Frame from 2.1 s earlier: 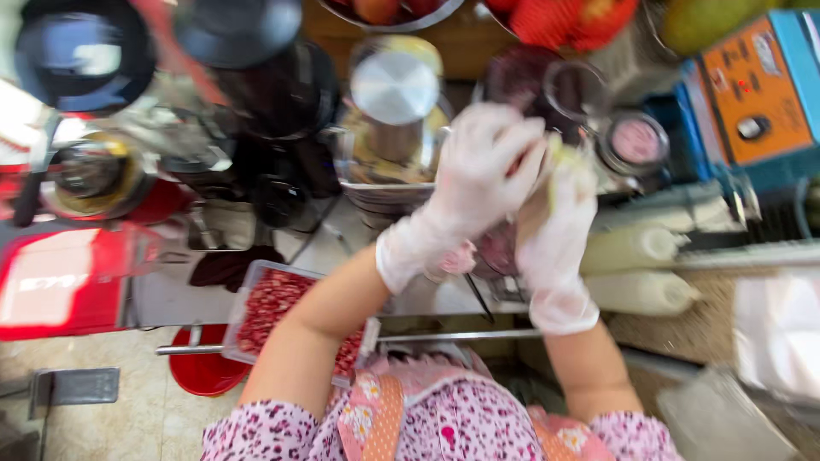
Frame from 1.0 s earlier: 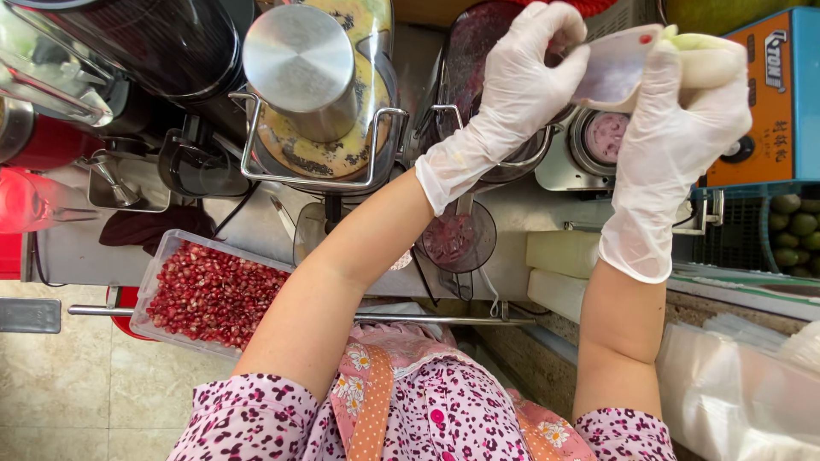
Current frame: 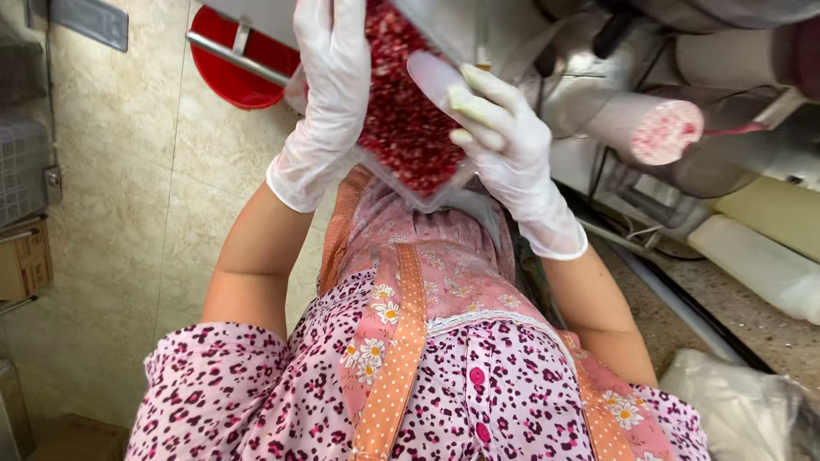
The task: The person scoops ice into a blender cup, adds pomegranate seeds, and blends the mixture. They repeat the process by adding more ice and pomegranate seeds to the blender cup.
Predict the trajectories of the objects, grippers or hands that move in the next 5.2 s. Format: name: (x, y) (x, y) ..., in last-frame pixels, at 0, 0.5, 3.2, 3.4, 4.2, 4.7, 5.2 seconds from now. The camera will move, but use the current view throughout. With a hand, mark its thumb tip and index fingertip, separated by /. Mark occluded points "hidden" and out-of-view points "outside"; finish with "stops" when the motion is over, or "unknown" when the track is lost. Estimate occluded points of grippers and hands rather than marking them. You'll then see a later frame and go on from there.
small white plastic scoop: (442, 85) (474, 156) outside outside (440, 129) (460, 123) (466, 75)
left hand: (358, 0)/outside (368, 69)/(380, 46) unknown
right hand: (449, 139)/(458, 102) (464, 173)/(477, 159) outside outside (471, 165)/(470, 157) (486, 123)/(497, 113) (505, 77)/(496, 61)

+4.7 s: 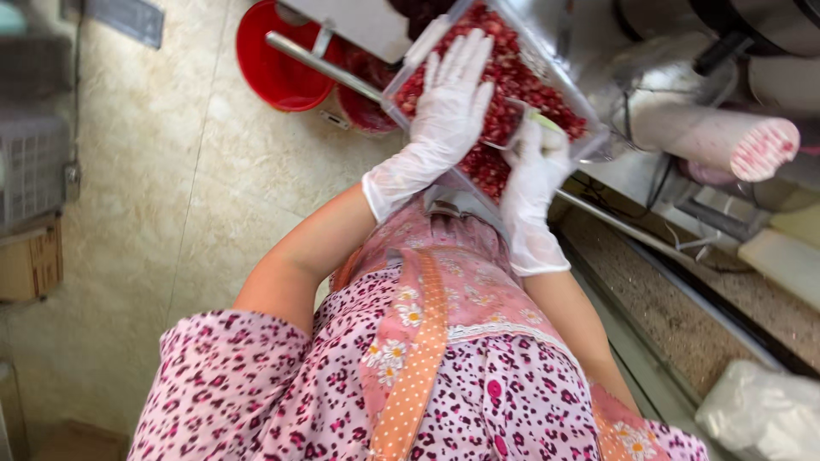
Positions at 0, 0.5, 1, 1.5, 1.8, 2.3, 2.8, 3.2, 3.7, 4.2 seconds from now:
small white plastic scoop: (515, 125) (529, 86) (661, 95) outside outside outside outside (325, 79) (279, 93) (210, 90)
left hand: (488, 88)/(484, 37) (528, 77)/(525, 46) (542, 85)/(534, 27) outside outside outside (750, 30)/outside (264, 70)/(219, 40) (141, 119)/(101, 98) outside
right hand: (529, 126)/(539, 119) (549, 88)/(540, 74) (559, 59)/(548, 32) outside outside outside outside (382, 63)/(388, 38) (311, 112)/(302, 79) outside

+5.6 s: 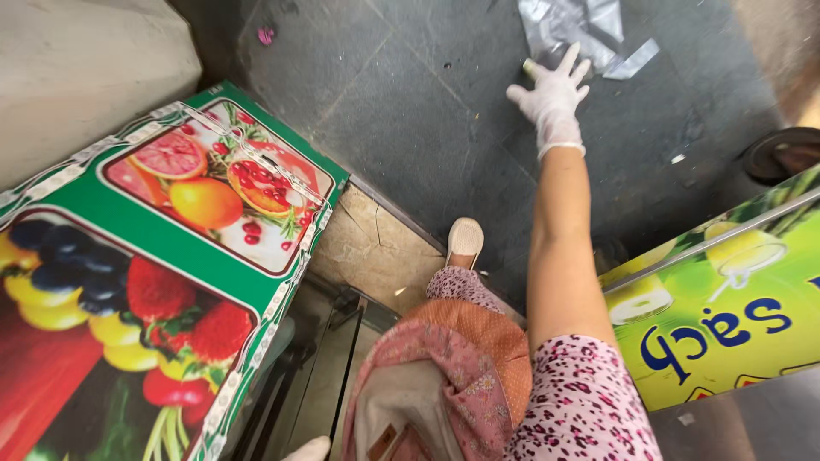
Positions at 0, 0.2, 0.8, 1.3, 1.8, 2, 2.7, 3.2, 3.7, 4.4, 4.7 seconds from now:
clear plastic bag: (579, 28) (579, 28) outside outside outside outside hidden hidden hidden hidden hidden
right hand: (487, 89)/(521, 38) (504, 120)/(547, 83) outside outside outside outside outside outside outside outside outside

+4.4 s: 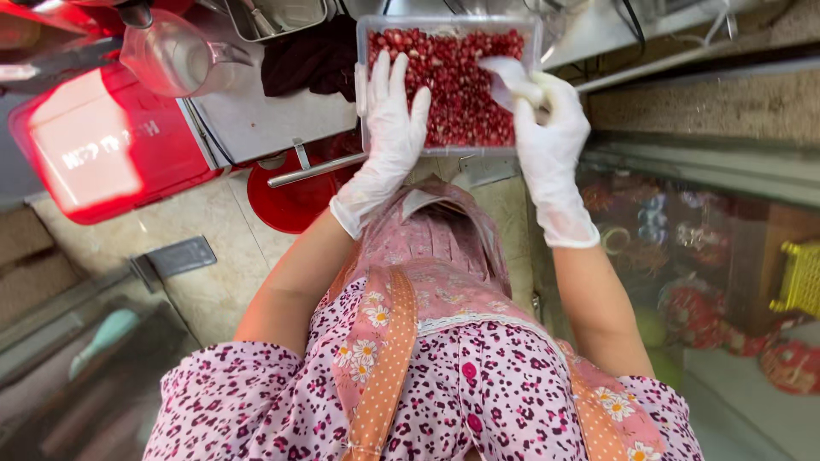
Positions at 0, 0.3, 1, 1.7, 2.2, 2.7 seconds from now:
small white plastic scoop: (510, 81) (468, 80) (443, 89) outside outside hidden
left hand: (424, 92)/(399, 57) (411, 85)/(385, 56) (405, 80)/(405, 47) outside unknown
right hand: (520, 101)/(529, 81) (484, 81)/(496, 85) (496, 64)/(494, 77) outside outside outside

